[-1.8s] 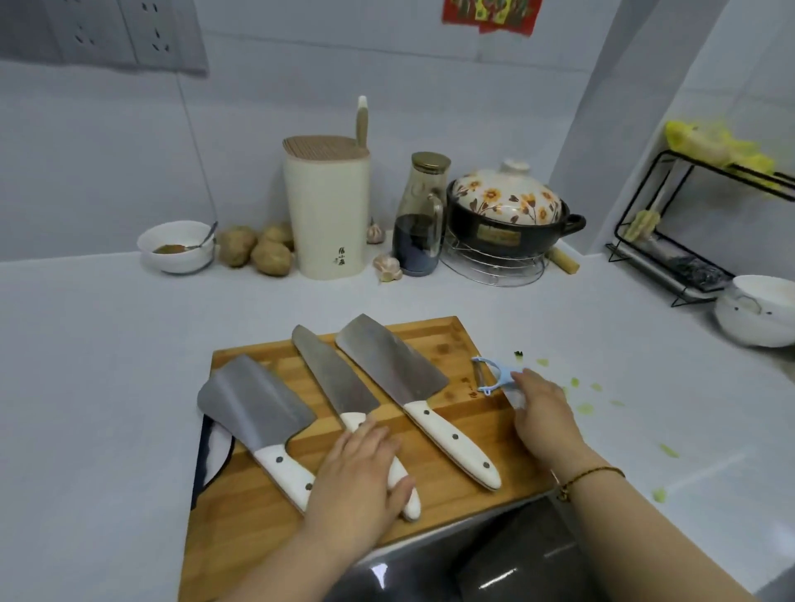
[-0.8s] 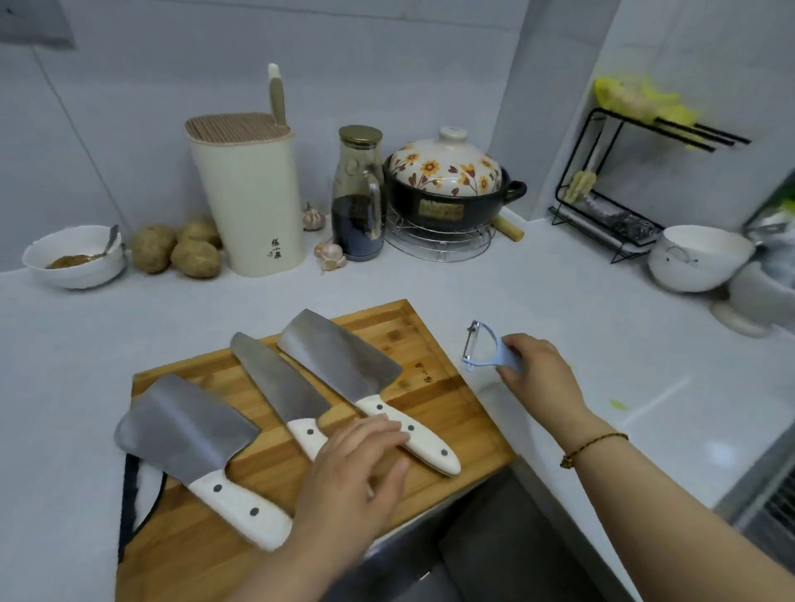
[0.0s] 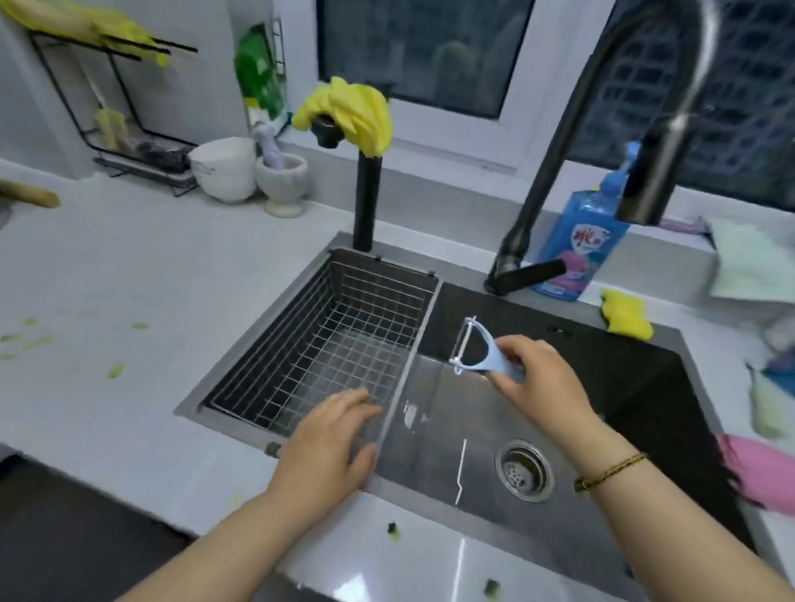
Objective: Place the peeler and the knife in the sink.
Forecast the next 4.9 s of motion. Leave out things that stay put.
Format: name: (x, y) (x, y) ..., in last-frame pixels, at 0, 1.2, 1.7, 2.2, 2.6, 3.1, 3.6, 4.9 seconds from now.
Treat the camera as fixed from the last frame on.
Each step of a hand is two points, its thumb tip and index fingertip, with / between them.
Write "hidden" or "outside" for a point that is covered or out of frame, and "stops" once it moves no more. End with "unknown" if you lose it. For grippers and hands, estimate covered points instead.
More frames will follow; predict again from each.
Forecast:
light blue peeler: (491, 355) (455, 388) (460, 387) stops
long white-handled slicing cleaver: outside outside outside outside outside outside outside (129, 310)
left hand: (376, 448)/(379, 426) (423, 407)/(417, 368) (422, 408)/(419, 373) (411, 405)/(404, 389) outside outside outside (80, 525)/(95, 498)
right hand: (484, 370)/(484, 342) (469, 383)/(463, 380) (472, 389)/(475, 373) (462, 340)/(459, 329) (200, 365)/(189, 367) outside outside (167, 340)/(167, 376)

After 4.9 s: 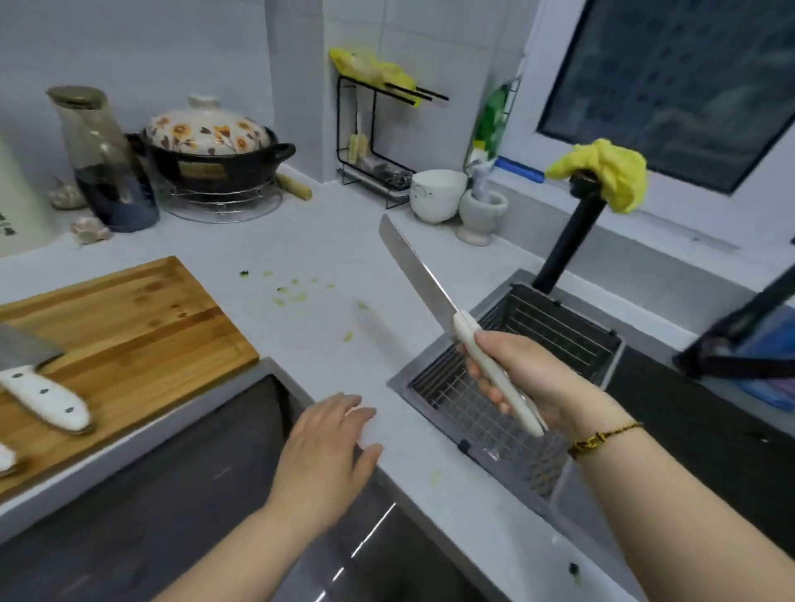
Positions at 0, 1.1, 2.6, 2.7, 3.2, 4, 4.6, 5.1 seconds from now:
long white-handled slicing cleaver: (445, 302) (680, 511) (603, 502) (608, 500) (601, 496) stops
narrow white-handled chef's knife: (19, 367) hidden hidden hidden hidden (40, 356) (48, 350) (192, 305)
left hand: (375, 448)/(367, 432) (620, 504)/(584, 483) (621, 497)/(585, 479) (618, 504)/(587, 480) (558, 507)/(564, 479) outside/(12, 442) outside/(11, 444) (67, 424)/(92, 416)
right hand: (464, 332)/(456, 359) (727, 556)/(719, 557) (649, 523)/(643, 490) (654, 545)/(654, 512) (661, 432)/(659, 399) (32, 394)/(58, 353) (37, 381)/(65, 368) (205, 338)/(199, 353)

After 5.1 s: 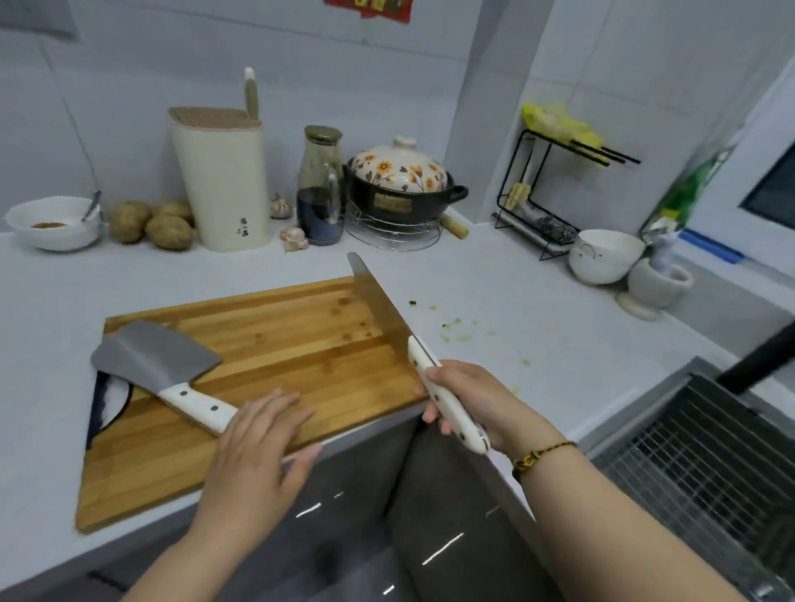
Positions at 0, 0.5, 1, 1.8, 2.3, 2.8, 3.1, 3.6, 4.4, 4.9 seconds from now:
narrow white-handled chef's knife: (405, 335) outside outside outside outside outside stops
broad white-handled chopping cleaver: (165, 371) (165, 371) (165, 371) (165, 371) (165, 371) (165, 371) (165, 371) (165, 371) (172, 363) (315, 347)
left hand: (321, 428)/(311, 416) outside/(721, 580) outside outside outside outside outside/(678, 599) (177, 433)/(188, 419) (154, 445)/(173, 448) (234, 416)/(244, 392)
right hand: (419, 371)/(415, 385) outside outside outside outside outside outside/(787, 532) (298, 396)/(305, 371) (196, 395)/(214, 370) (336, 375)/(337, 389)

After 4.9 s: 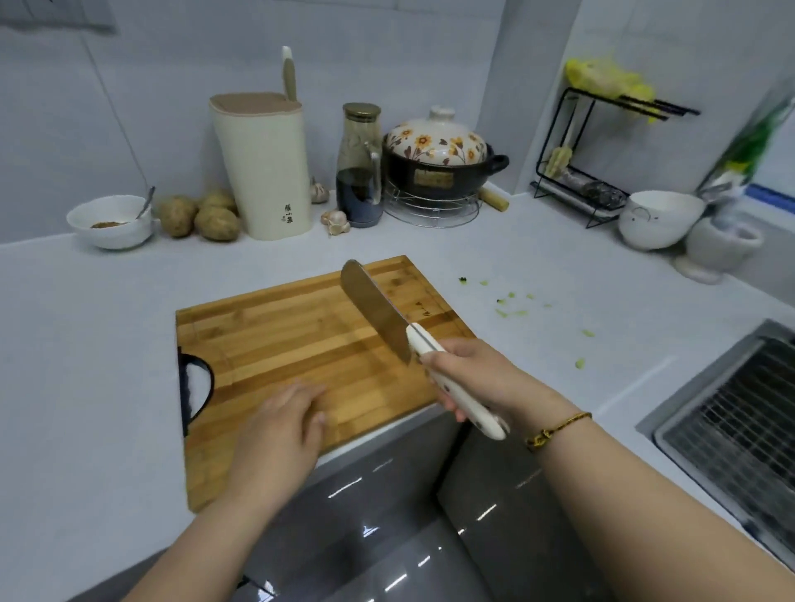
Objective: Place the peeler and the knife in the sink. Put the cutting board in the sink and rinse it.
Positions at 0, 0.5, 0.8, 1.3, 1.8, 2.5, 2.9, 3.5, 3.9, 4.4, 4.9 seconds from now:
broad white-handled chopping cleaver: (399, 328) outside outside outside outside outside outside hidden hidden hidden hidden
bamboo cutting board: (329, 364) (329, 364) (329, 364) (329, 364) (329, 364) (329, 364) (329, 364) (329, 364) (329, 364) (350, 359) (337, 384)
left hand: (319, 399)/(322, 376) (700, 512)/(683, 498) outside outside outside outside outside (434, 439)/(422, 436) (245, 494)/(233, 385) (209, 442)/(240, 367) (278, 586)/(241, 436)
right hand: (416, 355)/(420, 368) outside outside outside outside outside outside (546, 431)/(537, 426) (356, 420)/(364, 368) (356, 430)/(362, 380) (446, 432)/(467, 394)

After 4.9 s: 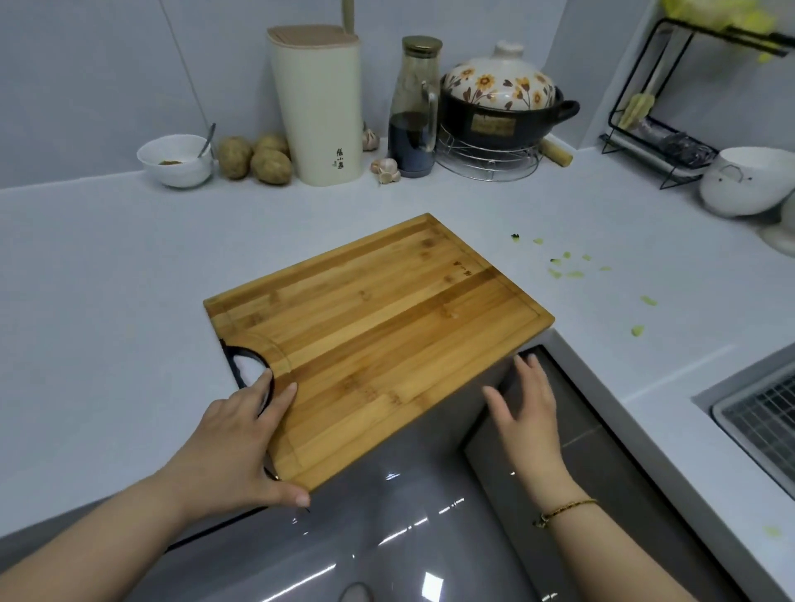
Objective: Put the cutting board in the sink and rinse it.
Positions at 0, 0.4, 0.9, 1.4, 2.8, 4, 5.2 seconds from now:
bamboo cutting board: (375, 331) (381, 339) (437, 339) (473, 329) (751, 448) hidden outside
left hand: (322, 494)/(288, 366) (305, 451)/(319, 378) (473, 507)/(442, 441) (464, 441)/(437, 419) (602, 345)/(581, 285) outside outside
right hand: (484, 382)/(508, 348) (464, 399)/(430, 413) (491, 497)/(456, 453) (535, 437)/(489, 427) outside unknown

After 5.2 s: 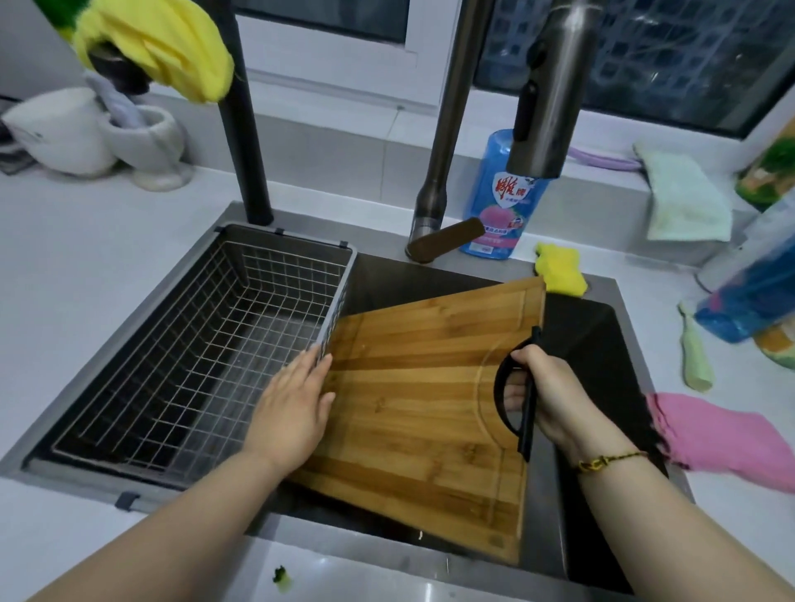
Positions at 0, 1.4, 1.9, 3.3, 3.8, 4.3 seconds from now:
left hand: (337, 378)/(331, 335) (368, 344)/(353, 303) (368, 347)/(353, 307) (373, 325)/(360, 286) stops
right hand: (506, 354)/(511, 362) (506, 378)/(494, 395) (505, 403)/(497, 418) (457, 231)/(462, 228) (456, 233)/(464, 237) (454, 231)/(464, 230)

